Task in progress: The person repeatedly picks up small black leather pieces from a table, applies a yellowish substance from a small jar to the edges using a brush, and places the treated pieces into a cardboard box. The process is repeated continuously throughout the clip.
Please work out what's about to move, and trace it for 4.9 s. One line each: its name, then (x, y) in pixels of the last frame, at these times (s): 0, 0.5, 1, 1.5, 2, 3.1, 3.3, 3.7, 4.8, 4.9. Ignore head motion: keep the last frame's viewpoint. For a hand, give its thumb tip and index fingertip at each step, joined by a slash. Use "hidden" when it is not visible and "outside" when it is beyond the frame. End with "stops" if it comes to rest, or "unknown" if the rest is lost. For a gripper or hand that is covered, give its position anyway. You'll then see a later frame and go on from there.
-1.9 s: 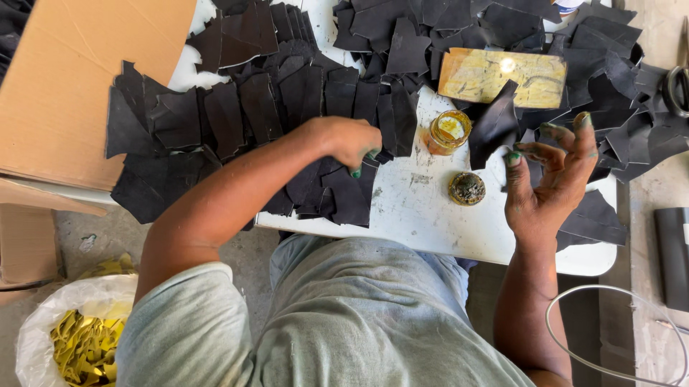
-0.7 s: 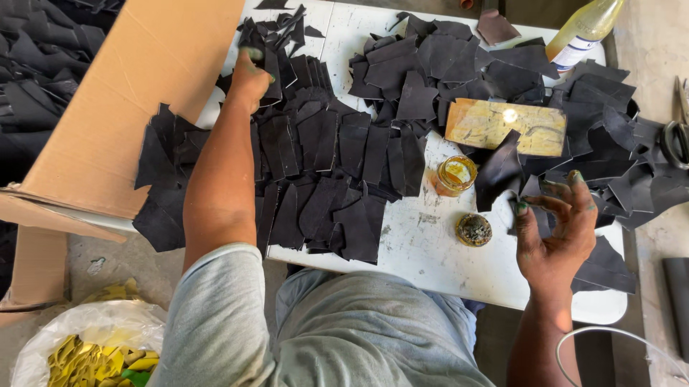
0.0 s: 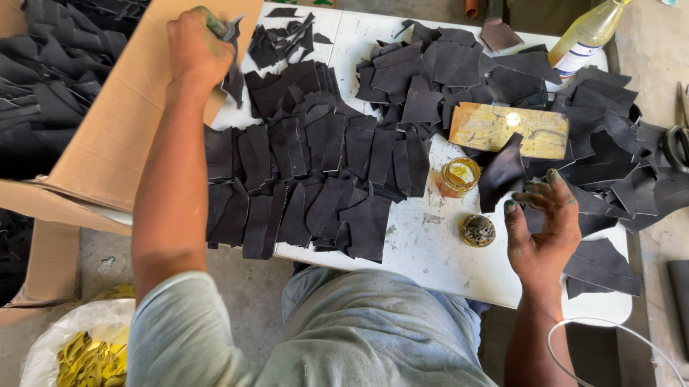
stack of black leather pieces: (230, 67) (397, 186) (425, 184) (426, 195) (429, 202) (386, 165) (400, 174) (417, 178) (395, 169) (394, 172)
left hand: (220, 42)/(220, 34) (378, 153)/(396, 119) (380, 147)/(383, 143) (383, 172)/(416, 172) (414, 194)/(418, 189) (375, 169)/(368, 161) (382, 178)/(370, 177) (400, 184)/(389, 182) (376, 177)/(371, 174) (375, 175)/(370, 174)
right hand: (508, 202)/(551, 174) (395, 170)/(457, 100) (484, 179)/(550, 145) (464, 172)/(519, 149) (457, 186)/(516, 133) (461, 200)/(470, 161) (439, 203)/(444, 176) (460, 223)/(462, 184) (456, 207)/(465, 181) (446, 206)/(454, 178)

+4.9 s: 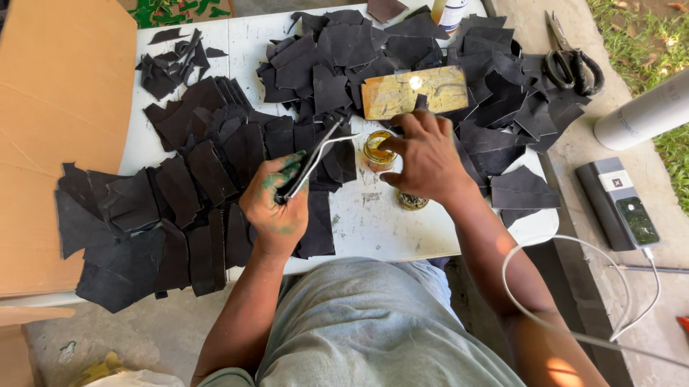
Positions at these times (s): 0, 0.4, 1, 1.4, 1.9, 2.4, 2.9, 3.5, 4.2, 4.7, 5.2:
stack of black leather pieces: (315, 159) (318, 161) (330, 169) (328, 169) (331, 179) (328, 169) (315, 159) (320, 162) (338, 168) (358, 178) (361, 174)
left hand: (302, 167)/(295, 168) (310, 171)/(302, 168) (321, 177)/(315, 171) (321, 177)/(311, 175) (323, 181)/(316, 182) (321, 178)/(314, 172) (310, 170)/(301, 172) (308, 169)/(303, 161) (318, 178)/(322, 166) (333, 172)/(304, 163) (331, 168)/(313, 167)
right hand: (387, 177)/(386, 148) (396, 186)/(389, 150) (377, 196)/(378, 150) (386, 189)/(388, 142) (370, 190)/(369, 144) (363, 197)/(361, 158) (395, 173)/(389, 138) (411, 189)/(400, 158) (361, 239)/(348, 178) (381, 178)/(421, 121) (392, 171)/(432, 124)

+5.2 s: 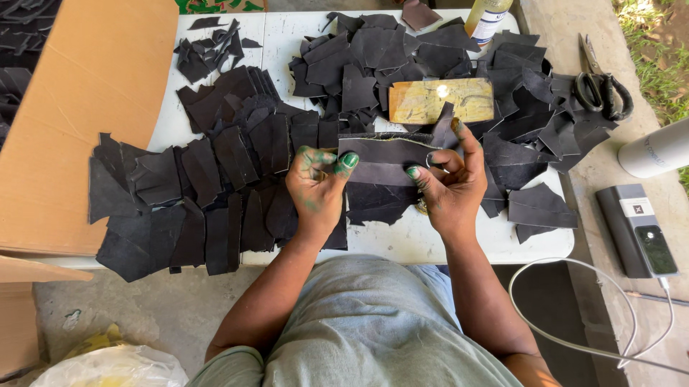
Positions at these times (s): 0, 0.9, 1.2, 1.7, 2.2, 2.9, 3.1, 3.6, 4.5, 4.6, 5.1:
stack of black leather pieces: (382, 172) (377, 168) (380, 166) (381, 168) (383, 164) (382, 191) (376, 161) (370, 161) (368, 161) (369, 160) (369, 168)
left hand: (353, 163)/(336, 161) (366, 180)/(353, 179) (364, 180)/(352, 183) (364, 180)/(350, 187) (361, 177)/(346, 180) (363, 180)/(349, 180) (357, 179)/(345, 180) (347, 183)/(341, 189) (353, 182)/(344, 187) (350, 185)/(342, 188) (346, 191)/(337, 198)
right hand: (412, 173)/(456, 129) (380, 210)/(386, 170) (377, 228)/(377, 192) (383, 206)/(394, 169) (387, 231)/(399, 199) (423, 181)/(479, 122) (390, 216)/(401, 162) (373, 234)/(366, 192) (371, 231)/(370, 198) (372, 241)/(369, 206) (383, 227)/(383, 190)

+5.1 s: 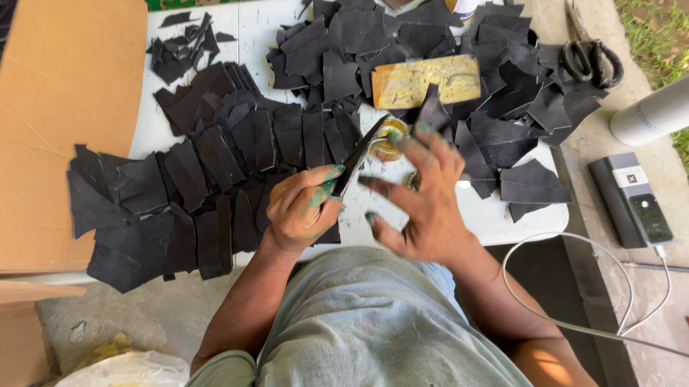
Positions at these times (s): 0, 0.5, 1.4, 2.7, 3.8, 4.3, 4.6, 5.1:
stack of black leather pieces: (357, 157) (359, 162) (355, 157) (266, 222) (270, 213) stops
stack of black leather pieces: (197, 96) (197, 96) (197, 96) (197, 96) (207, 83) (207, 81) (216, 83) (189, 81)
left hand: (331, 184)/(322, 191) (329, 187)/(324, 199) (335, 171)/(321, 183) (269, 213)/(273, 192) (224, 78)/(213, 77) (227, 62)/(212, 75) (234, 68)/(212, 69) (168, 54)/(171, 62)
right hand: (371, 219)/(368, 181) (412, 163)/(413, 116) (381, 182)/(387, 145) (483, 156)/(526, 120) (501, 153)/(548, 116) (362, 158)/(374, 97) (257, 125)/(259, 57) (261, 140)/(254, 79)

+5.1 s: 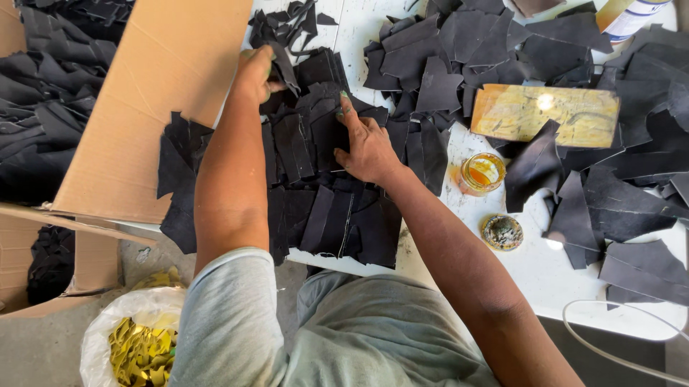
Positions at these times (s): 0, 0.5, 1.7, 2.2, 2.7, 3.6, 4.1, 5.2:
stack of black leather pieces: (282, 71) (319, 119) (456, 215) (458, 218) (451, 219) (443, 231) (465, 241) (452, 244)
left hand: (269, 45)/(270, 51) (294, 84)/(297, 79) (428, 231)/(441, 191) (439, 229)/(435, 212) (431, 219)/(424, 221) (423, 246)/(418, 247) (457, 256)/(451, 239) (437, 260)/(440, 256)
right hand: (339, 155)/(347, 93) (372, 158)/(407, 104) (518, 229)/(601, 179) (516, 227)/(574, 192) (499, 230)/(545, 194) (484, 248)/(483, 210) (520, 252)/(569, 217) (502, 298)/(535, 243)

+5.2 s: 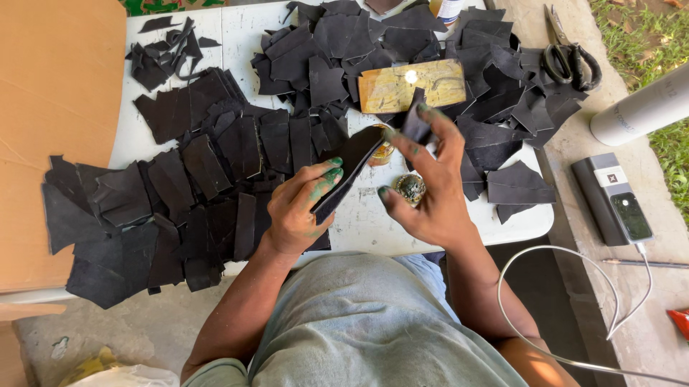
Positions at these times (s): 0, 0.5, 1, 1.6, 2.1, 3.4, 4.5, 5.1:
stack of black leather pieces: (347, 170) (344, 170) (315, 152) (327, 167) (330, 167) (341, 169) (329, 162) (336, 165)
left hand: (338, 186)/(334, 174) (329, 188)/(330, 171) (304, 170)/(298, 159) (316, 174)/(312, 169) (318, 172)/(313, 168) (328, 180)/(326, 170) (316, 171)/(316, 158) (328, 176)/(310, 141)
right hand: (390, 190)/(398, 138) (383, 186)/(389, 141) (395, 174)/(386, 133) (380, 176)/(368, 149) (395, 203)/(387, 150) (367, 203)/(356, 168) (387, 155)/(380, 135) (351, 251)/(347, 160)

